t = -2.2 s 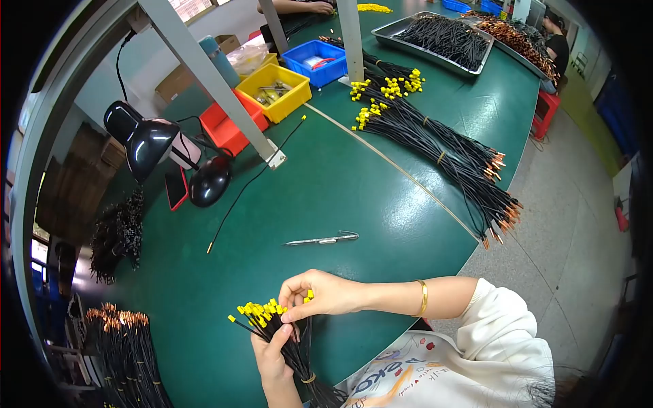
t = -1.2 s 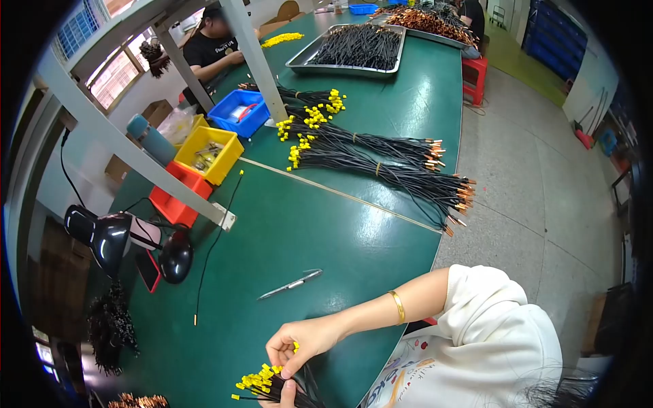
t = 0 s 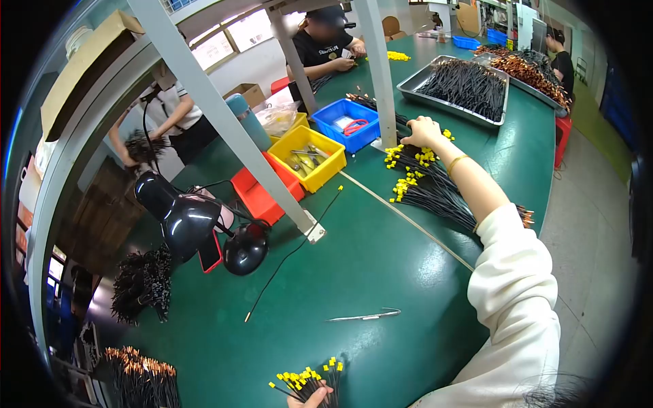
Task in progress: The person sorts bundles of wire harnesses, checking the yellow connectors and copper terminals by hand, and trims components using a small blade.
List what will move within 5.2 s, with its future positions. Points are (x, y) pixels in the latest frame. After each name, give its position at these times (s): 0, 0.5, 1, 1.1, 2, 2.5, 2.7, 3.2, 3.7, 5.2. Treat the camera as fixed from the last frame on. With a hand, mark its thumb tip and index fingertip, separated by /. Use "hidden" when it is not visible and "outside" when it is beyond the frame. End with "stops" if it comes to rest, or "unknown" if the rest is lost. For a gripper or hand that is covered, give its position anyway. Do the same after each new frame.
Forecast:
black wire bundle with yellow connectors: (322, 401) (322, 398) (324, 396) (324, 396) outside outside outside outside (337, 405) hidden
thick bunch of black wires with yellow connectors: (400, 121) (406, 123) (409, 108) (413, 106) (444, 102) (573, 118) (546, 133) (456, 190) (463, 192) hidden
left hand: (325, 390)/(313, 378) (325, 388)/(314, 380) (324, 387)/(313, 379) (324, 387)/(314, 379) (321, 384)/(320, 379) (325, 386)/(323, 380) (325, 387)/(323, 381) (328, 390)/(326, 384) (337, 391)/(330, 383) unknown
right hand: (402, 141)/(410, 125) (421, 135)/(431, 128) (427, 108)/(435, 110) (436, 110)/(443, 113) (478, 111)/(460, 110) (549, 100)/(529, 92) (493, 108)/(476, 104) (428, 167)/(428, 153) (437, 189)/(445, 172) unknown

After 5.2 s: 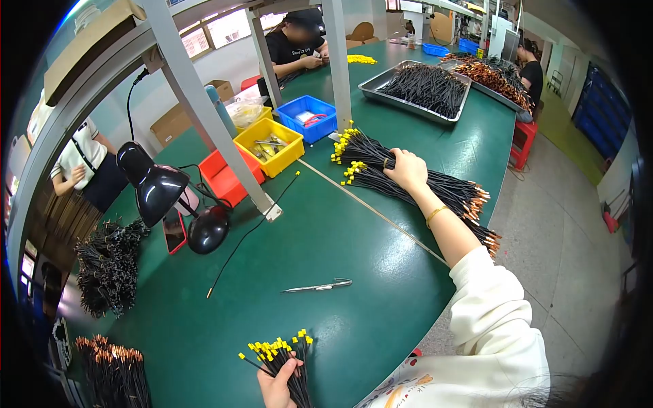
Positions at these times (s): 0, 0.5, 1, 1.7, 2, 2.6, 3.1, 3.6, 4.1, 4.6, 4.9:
thick bunch of black wires with yellow connectors: hidden (413, 173) (413, 173) (403, 167) stops

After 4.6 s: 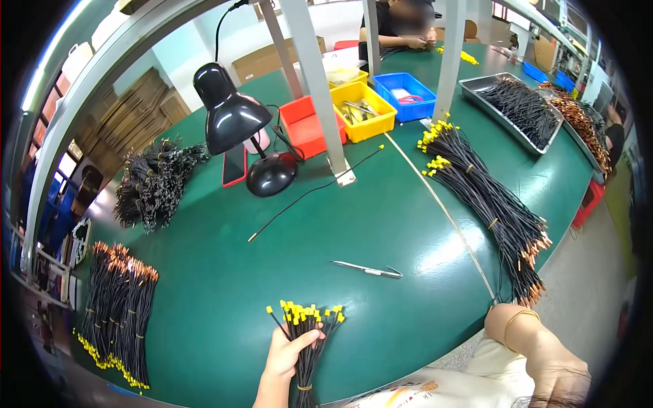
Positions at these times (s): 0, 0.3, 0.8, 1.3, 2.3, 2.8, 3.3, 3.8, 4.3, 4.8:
right hand: (551, 407)/outside outside unknown

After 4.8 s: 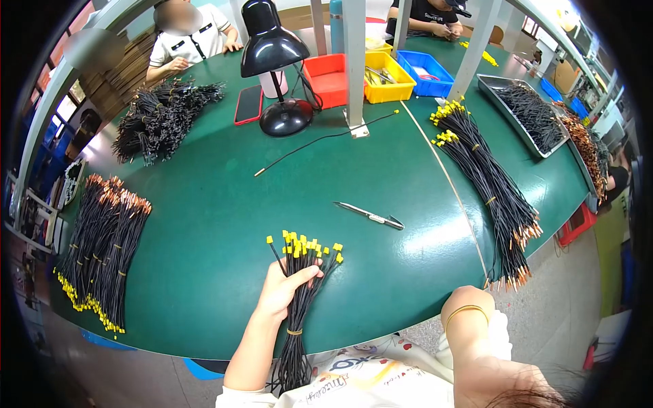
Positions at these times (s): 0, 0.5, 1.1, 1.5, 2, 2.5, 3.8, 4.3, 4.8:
black wire bundle with yellow connectors: (296, 319) (299, 319) (296, 299) (289, 297) (326, 330) (296, 320) (290, 327) (283, 323) (289, 316)
left hand: (316, 268)/(318, 263) (320, 272)/(321, 266) (306, 273)/(305, 263) (306, 270)/(306, 261) (333, 279)/(328, 266) (312, 274)/(313, 264) (304, 278)/(305, 269) (298, 280)/(298, 269) (298, 276)/(298, 266)

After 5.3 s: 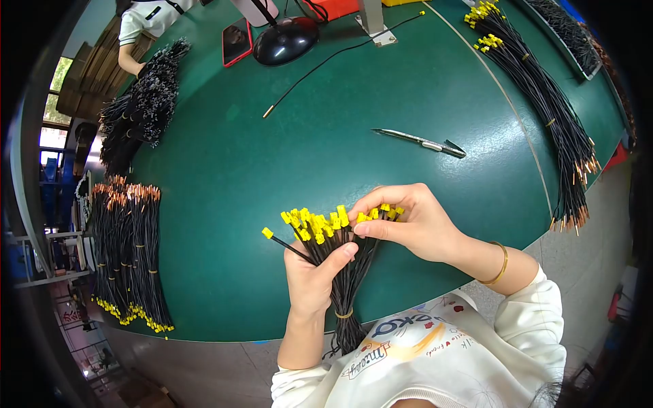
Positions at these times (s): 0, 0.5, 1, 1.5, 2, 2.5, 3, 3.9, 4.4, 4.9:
black wire bundle with yellow connectors: (343, 299) (343, 298) (346, 301) (348, 301) (346, 301) (350, 300) (355, 301) (360, 295) (362, 286) (363, 286)
left hand: (351, 247)/(344, 226) (351, 248)/(345, 227) (354, 252)/(345, 233) (359, 254)/(352, 237) (350, 251)/(344, 240) (354, 249)/(352, 239) (350, 251)/(343, 236) (345, 244)/(340, 230) (347, 245)/(342, 229) (348, 245)/(348, 230)
right hand: (361, 232)/(355, 218) (363, 239)/(349, 207) (362, 243)/(359, 222) (361, 248)/(356, 227) (359, 243)/(356, 226) stops

